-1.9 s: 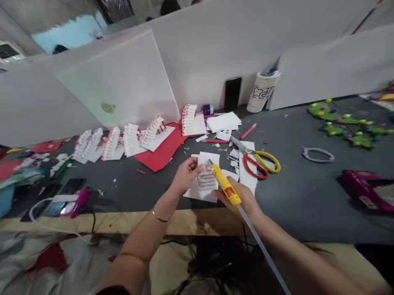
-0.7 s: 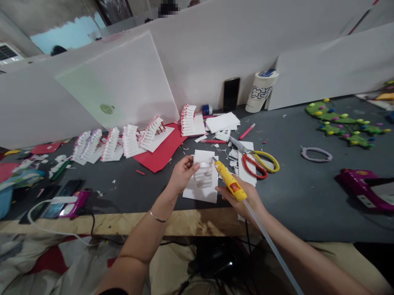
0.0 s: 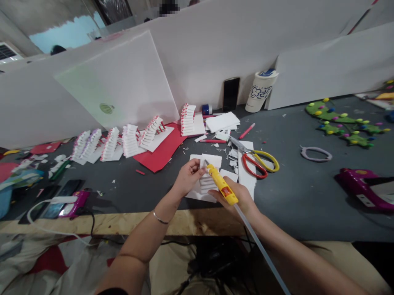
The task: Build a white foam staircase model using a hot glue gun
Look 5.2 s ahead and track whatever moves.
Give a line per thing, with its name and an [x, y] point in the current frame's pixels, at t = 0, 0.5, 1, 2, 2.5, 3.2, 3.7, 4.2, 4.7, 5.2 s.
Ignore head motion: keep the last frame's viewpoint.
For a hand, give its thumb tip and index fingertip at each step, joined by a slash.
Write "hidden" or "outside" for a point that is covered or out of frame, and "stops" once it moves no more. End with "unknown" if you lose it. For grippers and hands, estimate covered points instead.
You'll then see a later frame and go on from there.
yellow hot glue gun: [222, 185] [234, 180] [264, 163] [276, 157] [234, 168] [234, 167] [236, 166] [237, 168] [242, 167] [241, 167]
white foam staircase: [207, 180] [203, 175] [205, 182] [207, 180] [207, 180] [214, 187] [218, 188] [223, 191] [229, 184] [229, 183]
small white foam rectangle: [230, 175] [230, 175] [230, 175] [230, 176] [188, 169] [193, 174] [193, 172] [200, 160] [213, 160] [213, 159]
left hand: [210, 170]/[205, 167] [202, 164]/[198, 162] [203, 167]/[199, 166] [225, 176]/[225, 175] [190, 164]/[188, 167] [194, 168]/[193, 168] [194, 168]/[192, 169] [199, 160]/[195, 156] [206, 157]/[202, 157] [206, 154]/[201, 157]
right hand: [211, 190]/[221, 193] [218, 185]/[229, 188] [245, 161]/[245, 165] [256, 156]/[253, 162] [219, 173]/[223, 170] [218, 175]/[224, 171] [220, 174]/[226, 172] [222, 181]/[224, 176] stops

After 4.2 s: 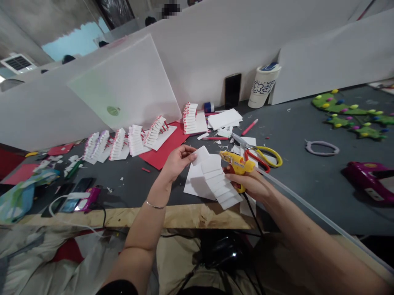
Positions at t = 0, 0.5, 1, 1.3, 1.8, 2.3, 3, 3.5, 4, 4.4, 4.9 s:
white foam staircase: [220, 182] [225, 175] [226, 175] [227, 175] [227, 174] [228, 174] [227, 175] [227, 175] [228, 175] [227, 176] [218, 174]
small white foam rectangle: [201, 156] [214, 154] [215, 153] [217, 153] [217, 153] [218, 153] [217, 153] [217, 153] [217, 154] [217, 154] [212, 153]
left hand: [200, 156]/[197, 152] [208, 153]/[204, 153] [207, 151]/[203, 153] [208, 151]/[203, 154] [209, 151]/[203, 154] [209, 152]/[204, 154] [210, 152]/[204, 154] [210, 151]/[204, 154] [210, 151]/[204, 155] [210, 152]/[204, 155] [201, 141]/[204, 144]

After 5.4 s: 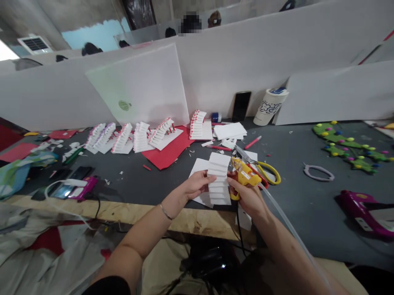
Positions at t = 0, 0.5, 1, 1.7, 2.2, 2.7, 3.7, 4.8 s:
yellow hot glue gun: [245, 174] [255, 165] [252, 158] [249, 150] hidden hidden [220, 193] [218, 195]
white foam staircase: [219, 180] [188, 164] [183, 163] [183, 161] [188, 165] [200, 174] [201, 177] [198, 186]
small white foam rectangle: [220, 159] [187, 148] [182, 150] [183, 145] [188, 151] [202, 156] [207, 158] [200, 165]
left hand: [219, 177]/[221, 176] [186, 157]/[188, 160] [178, 156]/[182, 160] [178, 154]/[184, 155] [186, 161]/[189, 158] [196, 170]/[200, 166] [190, 220]/[192, 205] [190, 230]/[189, 213]
right hand: [226, 177]/[230, 176] [240, 173]/[245, 168] unknown

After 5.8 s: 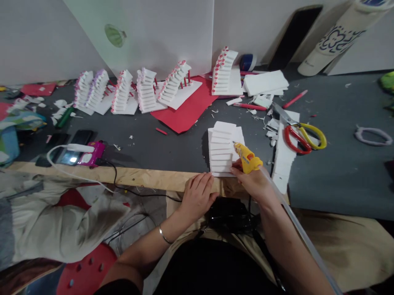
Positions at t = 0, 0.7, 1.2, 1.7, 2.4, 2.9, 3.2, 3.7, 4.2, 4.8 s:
yellow hot glue gun: [247, 158] [247, 158] [246, 157] [247, 148] [249, 136] [247, 135] [248, 135] [251, 135] [260, 135] [262, 133]
white foam staircase: [221, 150] [221, 148] [220, 148] [222, 140] [224, 128] [222, 125] [224, 126] [223, 126] [229, 124] [214, 108]
small white foam rectangle: [225, 128] [224, 126] [224, 127] [226, 119] [230, 107] [227, 104] [230, 105] [227, 104] [235, 101] [213, 85]
white foam base sheet: [226, 152] [226, 151] [225, 151] [226, 151] [232, 133] stops
left hand: [217, 192]/[213, 178] [216, 192]/[215, 178] [217, 192]/[215, 180] [216, 192]/[214, 181] [210, 156]/[215, 153] [212, 156]/[215, 155] [213, 155]/[216, 156] [212, 145]/[212, 143] [217, 143]/[217, 142] [213, 133]/[210, 133]

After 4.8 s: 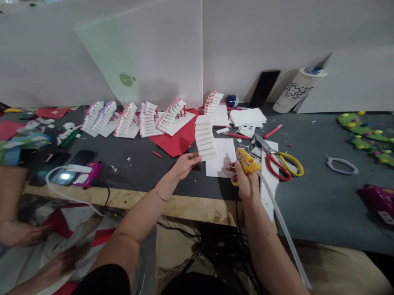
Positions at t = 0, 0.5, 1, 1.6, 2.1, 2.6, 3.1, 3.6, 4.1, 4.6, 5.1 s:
yellow hot glue gun: [247, 161] [256, 169] [249, 168] [242, 167] stops
white foam staircase: [205, 138] [220, 150] [217, 151] stops
small white foam rectangle: [204, 120] [227, 133] [222, 133] [220, 134] stops
left hand: [204, 159]/[203, 159] [208, 166]/[207, 168] [207, 168]/[204, 171] stops
right hand: [234, 160]/[233, 163] [242, 167]/[241, 169] unknown

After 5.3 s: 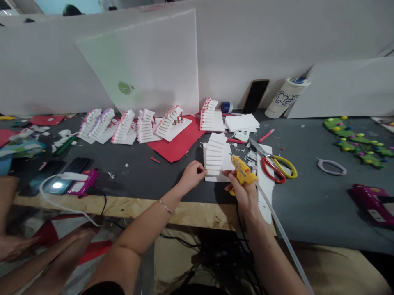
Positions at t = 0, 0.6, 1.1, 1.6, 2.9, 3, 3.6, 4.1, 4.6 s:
yellow hot glue gun: [244, 171] [236, 181] [224, 186] [223, 187] [224, 185] [224, 185] [225, 184] [228, 184] [232, 184]
white foam staircase: [215, 156] [203, 145] stops
small white foam rectangle: [218, 138] [202, 129] [203, 131] stops
left hand: [205, 172]/[203, 174] [204, 161]/[196, 162] stops
right hand: [228, 173]/[231, 174] [226, 183]/[223, 184] [215, 190]/[215, 198] [213, 191]/[217, 201] [215, 188]/[220, 205] [214, 188]/[220, 205] [214, 188]/[222, 207] [217, 188]/[225, 207] [220, 187]/[229, 207]

